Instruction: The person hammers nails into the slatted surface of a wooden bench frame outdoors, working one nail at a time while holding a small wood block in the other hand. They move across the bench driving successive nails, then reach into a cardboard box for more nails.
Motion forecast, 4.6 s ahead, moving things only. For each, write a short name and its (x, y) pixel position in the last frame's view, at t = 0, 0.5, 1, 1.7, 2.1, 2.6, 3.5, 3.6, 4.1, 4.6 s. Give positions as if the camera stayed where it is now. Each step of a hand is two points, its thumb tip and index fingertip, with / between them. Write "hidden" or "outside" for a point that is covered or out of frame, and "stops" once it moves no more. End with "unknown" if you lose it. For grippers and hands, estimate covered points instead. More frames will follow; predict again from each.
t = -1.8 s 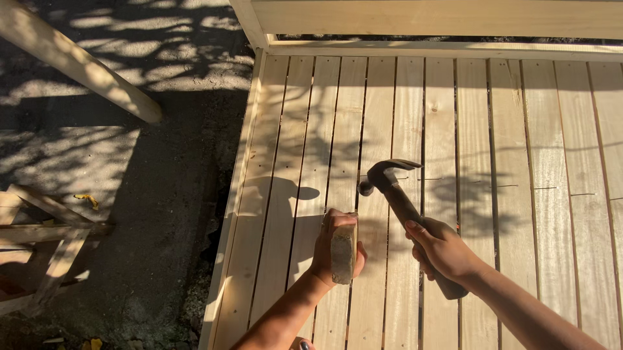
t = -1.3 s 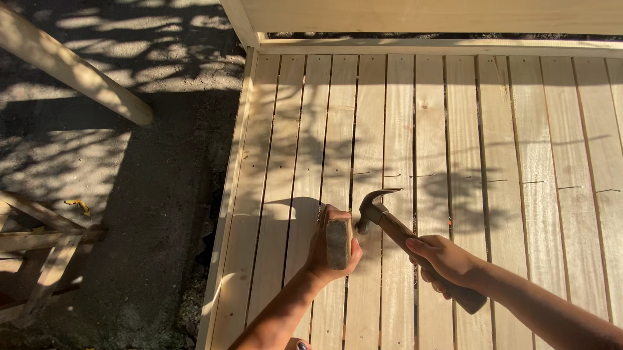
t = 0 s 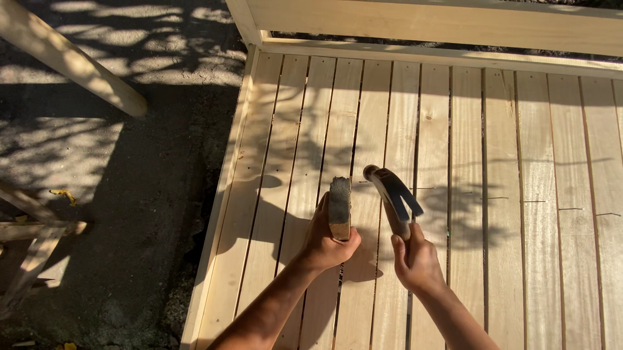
claw hammer with wooden handle: (397, 212) (384, 193) (475, 233) (416, 227) (453, 186) (426, 219) (551, 213) (558, 259) outside outside
wedge-shaped wood block: (340, 207) (337, 204) (358, 239) (380, 284) (376, 255) (382, 257) (382, 245) (382, 244) (372, 225) (360, 203)
left hand: (349, 226)/(347, 212) (350, 229)/(345, 211) (373, 230)/(365, 207) (388, 257)/(383, 242) (384, 242)/(383, 221) (387, 244)/(383, 222) (388, 245)/(388, 216) (389, 244)/(390, 217) (392, 239)/(367, 229) (367, 205)/(353, 200)
right hand: (387, 226)/(395, 221) (384, 212)/(396, 221) (473, 248)/(457, 258) (417, 237)/(418, 254) (450, 206)/(444, 210) (425, 218)/(428, 230) (531, 262)/(530, 253) (503, 288)/(502, 263) outside/(616, 246) outside/(617, 185)

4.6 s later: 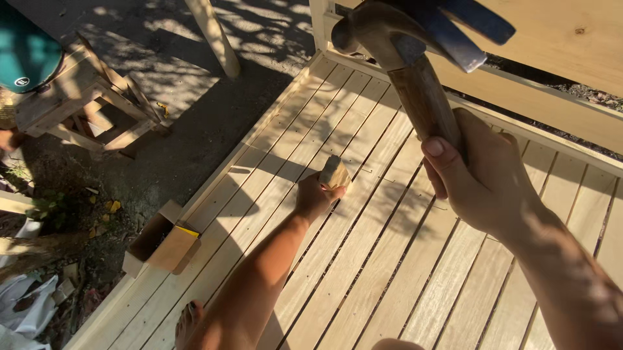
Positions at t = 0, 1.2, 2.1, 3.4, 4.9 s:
claw hammer with wooden handle: (423, 92) outside (390, 286) (393, 220) (431, 272)
wedge-shaped wood block: (335, 174) (337, 189) (337, 189) (337, 189) (352, 223)
left hand: (344, 185)/(337, 180) (275, 206)/(281, 196) (337, 222)/(343, 236) (343, 250)/(318, 211) (360, 240)/(369, 217)
right hand: (424, 144)/(429, 157) (456, 298)/(495, 280) (361, 291)/(385, 285) (388, 228)/(385, 245) (423, 281)/(405, 290)

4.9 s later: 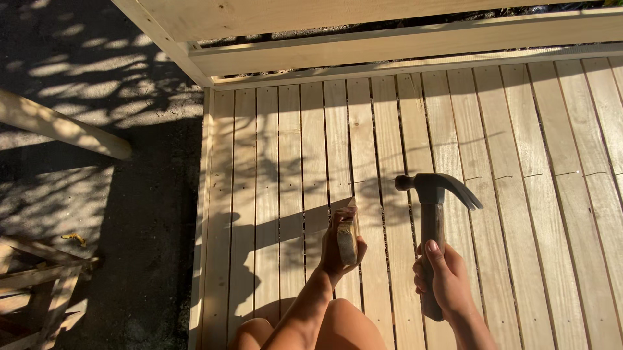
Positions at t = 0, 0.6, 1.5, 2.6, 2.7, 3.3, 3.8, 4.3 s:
claw hammer with wooden handle: (432, 228) (446, 182) (509, 241) (420, 213) (381, 200) (389, 201) (357, 205) (331, 200)
wedge-shaped wood block: (348, 236) (363, 237) (369, 214) (366, 222) (368, 223) (367, 229) (328, 239) (294, 242)
left hand: (358, 237)/(353, 212) (375, 243)/(364, 215) (378, 212)/(354, 196) (374, 224)/(352, 205) (377, 223)/(351, 211) (386, 228)/(363, 204) (342, 235)/(332, 214) (316, 237)/(305, 218)
right hand: (432, 242)/(421, 256) (455, 203)/(443, 220) (462, 277)/(457, 265) (403, 225)/(398, 216) (376, 199)/(376, 203) (387, 202)/(384, 218) (356, 214)/(363, 228) (321, 200)/(332, 205)

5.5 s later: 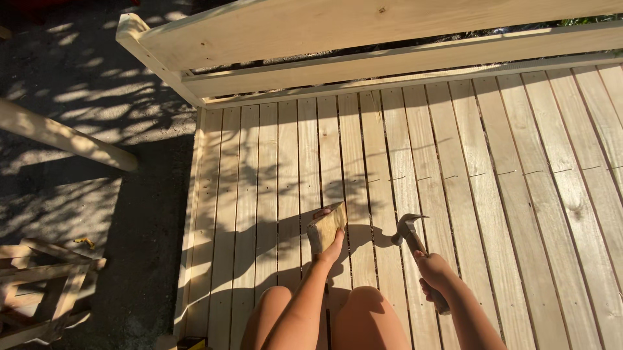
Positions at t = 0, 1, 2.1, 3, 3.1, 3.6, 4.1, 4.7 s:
claw hammer with wooden handle: (418, 251) (439, 272) (413, 177) (382, 198) (402, 214) (423, 226) (420, 243) (459, 248)
wedge-shaped wood block: (328, 227) (364, 218) (350, 212) (349, 225) (345, 229) (357, 226) (377, 213) (385, 211)
left hand: (343, 219)/(331, 199) (370, 220)/(342, 196) (358, 213)/(347, 194) (358, 223)/(345, 199) (354, 225)/(345, 201) (374, 215)/(358, 189) (389, 209)/(366, 183) (393, 207)/(369, 186)
right hand: (413, 248)/(418, 271) (411, 280)/(413, 269) (402, 205)/(402, 198) (379, 203)/(382, 223) (398, 216)/(399, 234) (415, 228)/(417, 248) (422, 265)/(424, 268) (456, 266)/(448, 264)

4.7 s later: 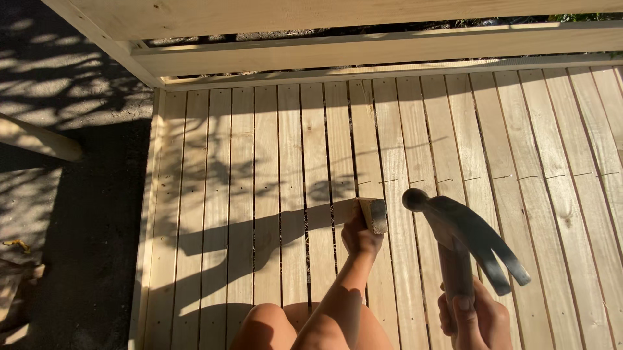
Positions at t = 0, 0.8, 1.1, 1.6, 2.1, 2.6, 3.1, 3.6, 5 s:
claw hammer with wooden handle: (456, 261) (423, 190) (403, 218) (393, 217) (380, 204) (437, 282) (507, 309) (485, 284) (438, 230)
wedge-shaped wood block: (374, 215) (379, 215) (367, 220) (367, 222) (365, 221) (373, 250) (409, 219) (415, 215) (400, 219)
left hand: (383, 211)/(357, 187) (385, 210)/(356, 189) (372, 222)/(352, 199) (372, 225)/(358, 204) (368, 220)/(355, 196) (381, 245)/(373, 228) (413, 222)/(398, 197) (417, 215)/(400, 193) (362, 275)/(370, 239)
right hand: (454, 282)/(442, 276) (423, 212)/(420, 222) (394, 230)/(396, 229) (389, 224)/(390, 216) (376, 213)/(384, 227) (439, 288)/(421, 299) (467, 299)/(456, 292) (480, 305)/(464, 292) (420, 237)/(415, 238)

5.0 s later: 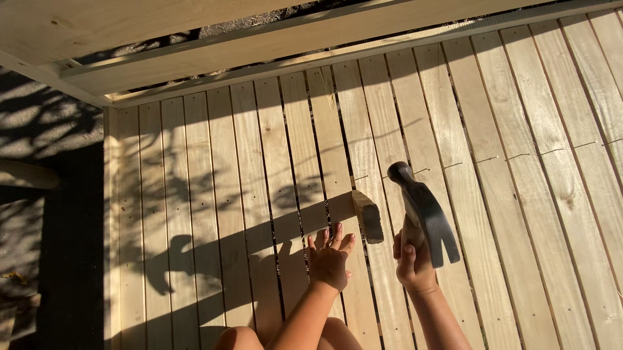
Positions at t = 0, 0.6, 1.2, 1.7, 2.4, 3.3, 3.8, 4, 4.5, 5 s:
claw hammer with wooden handle: (417, 222) (386, 190) (431, 179) (429, 199) (427, 170) (384, 173) (450, 180) (480, 192) (485, 207) (483, 201)
wedge-shaped wood block: (368, 216) (368, 216) (382, 214) (395, 212) (400, 207) (333, 195) (362, 225) (373, 237) (404, 187) (401, 189)
left hand: (347, 275)/(353, 235) (338, 263)/(357, 230) (403, 222)/(375, 186) (422, 228)/(397, 189) (399, 216)/(401, 189) (344, 195)/(332, 174) (366, 227)/(354, 208) (378, 232)/(364, 214) (418, 186)/(400, 186) (414, 180)/(398, 183)
right hand: (396, 232)/(394, 233) (378, 204)/(389, 209) (424, 203)/(419, 203) (428, 199)/(420, 216) (425, 179)/(435, 194) (382, 175)/(382, 191) (453, 187)/(442, 200) (484, 205)/(469, 215) (498, 238)/(501, 237) (493, 225)/(492, 217)

